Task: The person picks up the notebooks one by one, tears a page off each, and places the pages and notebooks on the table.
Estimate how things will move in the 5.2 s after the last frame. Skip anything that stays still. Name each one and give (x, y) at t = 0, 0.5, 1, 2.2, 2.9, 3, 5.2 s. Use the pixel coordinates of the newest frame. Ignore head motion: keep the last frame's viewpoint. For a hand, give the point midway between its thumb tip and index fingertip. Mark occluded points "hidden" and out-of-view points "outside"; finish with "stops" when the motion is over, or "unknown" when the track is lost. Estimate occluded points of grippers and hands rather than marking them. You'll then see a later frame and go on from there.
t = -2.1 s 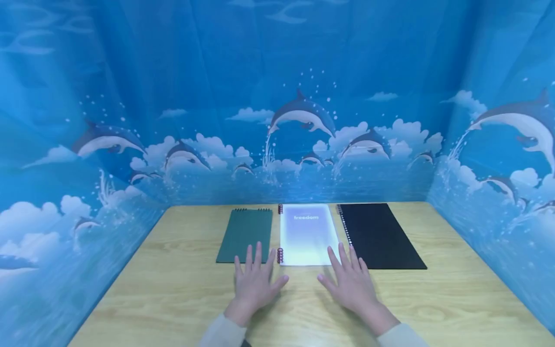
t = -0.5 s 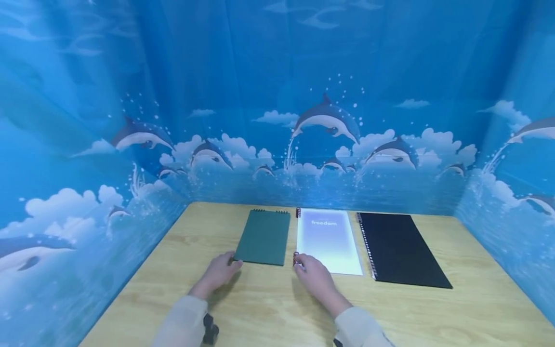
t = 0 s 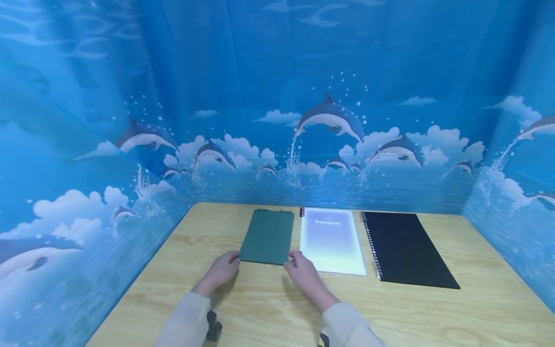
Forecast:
green spiral notebook: (268, 236) (268, 236) (267, 238) (262, 242) (261, 249) (261, 253) (249, 304)
left hand: (237, 256) (237, 253) (233, 252) (233, 259) (234, 271) (232, 274) (210, 341)
right hand: (286, 258) (281, 256) (281, 254) (277, 260) (281, 269) (281, 273) unknown

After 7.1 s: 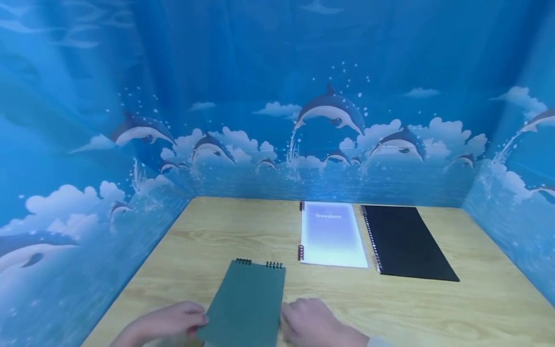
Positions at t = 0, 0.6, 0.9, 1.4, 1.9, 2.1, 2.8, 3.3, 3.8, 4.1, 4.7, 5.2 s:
green spiral notebook: (247, 304) (247, 299) (256, 295) (257, 295) (256, 281) (259, 274) (267, 263) (271, 262) (269, 261) (267, 254) stops
left hand: (200, 324) (205, 288) (210, 281) (220, 267) (227, 244) (231, 240) (236, 240) (236, 245) (237, 246) (239, 247) (255, 290) (260, 334)
right hand: (282, 332) (274, 300) (274, 295) (278, 286) (266, 332) (263, 342) (264, 340) (265, 340) (264, 339) (264, 340) (267, 334) (281, 318)

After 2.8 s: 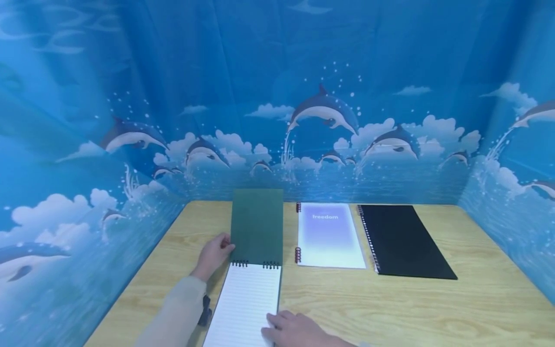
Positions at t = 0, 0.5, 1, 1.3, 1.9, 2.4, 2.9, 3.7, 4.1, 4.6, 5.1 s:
white lined notebook page: (245, 306) (245, 306) (245, 306) (245, 306) (245, 306) (245, 306) (245, 302) (248, 301) (243, 283) (241, 272) (235, 269)
left hand: (232, 244) (233, 249) (233, 250) (235, 251) (252, 294) (257, 339) (250, 332) (247, 304) (241, 276) (239, 260) (227, 256)
right hand: (262, 346) (262, 345) (262, 345) (261, 346) (264, 339) (279, 323) (280, 321) (283, 312) (280, 279) (275, 271) (273, 273)

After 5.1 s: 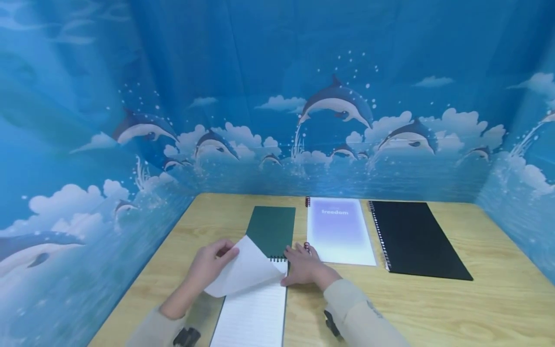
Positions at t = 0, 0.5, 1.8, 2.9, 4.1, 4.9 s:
white lined notebook page: (245, 270) (233, 272) (230, 280) (226, 279) (219, 273) (210, 267)
left hand: (236, 251) (211, 256) (207, 272) (200, 276) (191, 272) (174, 268)

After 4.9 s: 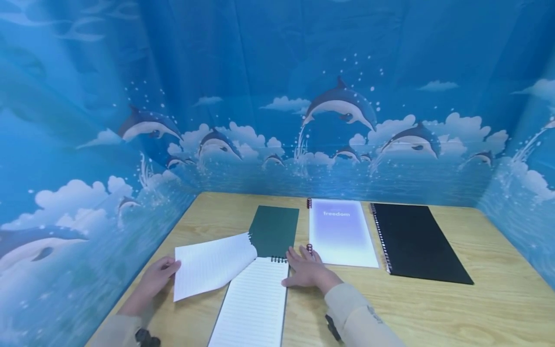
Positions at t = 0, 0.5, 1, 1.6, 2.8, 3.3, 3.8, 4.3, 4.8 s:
white lined notebook page: (212, 265) (212, 266) (211, 266) (208, 266) hidden hidden (191, 256) (184, 247) (205, 245)

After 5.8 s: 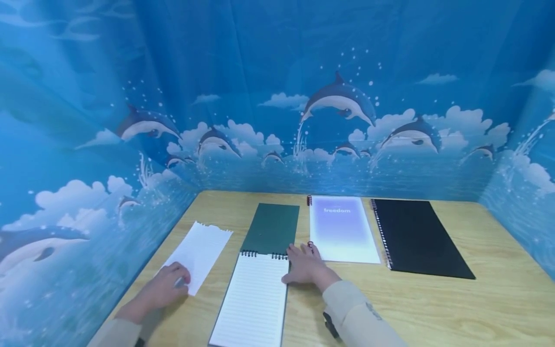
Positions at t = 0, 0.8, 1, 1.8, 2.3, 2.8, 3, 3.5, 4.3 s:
green spiral notebook: (261, 268) (261, 268) (261, 268) (262, 267) (261, 266) (259, 267) (258, 267) (256, 275) (252, 298)
left hand: (185, 287) (218, 264) (228, 252) (241, 246) (243, 239) (239, 241) (237, 245) (235, 247) (236, 264)
right hand: (282, 264) (274, 270) (272, 277) unknown

